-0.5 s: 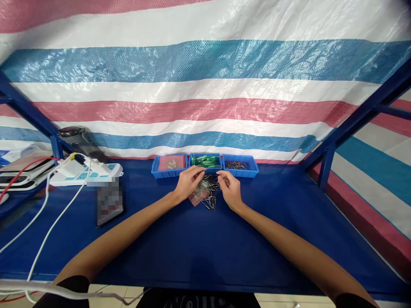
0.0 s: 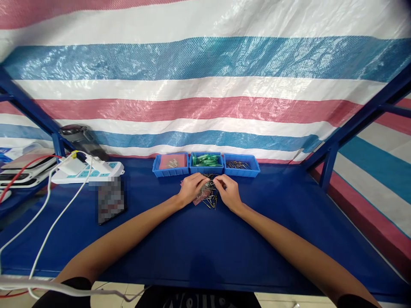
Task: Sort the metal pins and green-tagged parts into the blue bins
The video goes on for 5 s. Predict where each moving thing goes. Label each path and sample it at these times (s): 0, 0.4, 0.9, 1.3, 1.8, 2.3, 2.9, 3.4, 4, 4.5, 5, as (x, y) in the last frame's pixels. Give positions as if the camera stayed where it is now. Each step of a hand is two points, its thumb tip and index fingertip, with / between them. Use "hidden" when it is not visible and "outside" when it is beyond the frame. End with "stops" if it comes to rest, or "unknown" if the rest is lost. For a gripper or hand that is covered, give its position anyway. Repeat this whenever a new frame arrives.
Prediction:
right hand: (216, 179)/(213, 183) (215, 179)/(216, 187) (216, 180)/(215, 183) (216, 180)/(214, 183) (215, 181)/(215, 184) (215, 180)/(218, 189) (216, 180)/(220, 190) (216, 181)/(214, 184) (215, 181)/(213, 183) (215, 180)/(214, 186) (214, 181)/(216, 191)

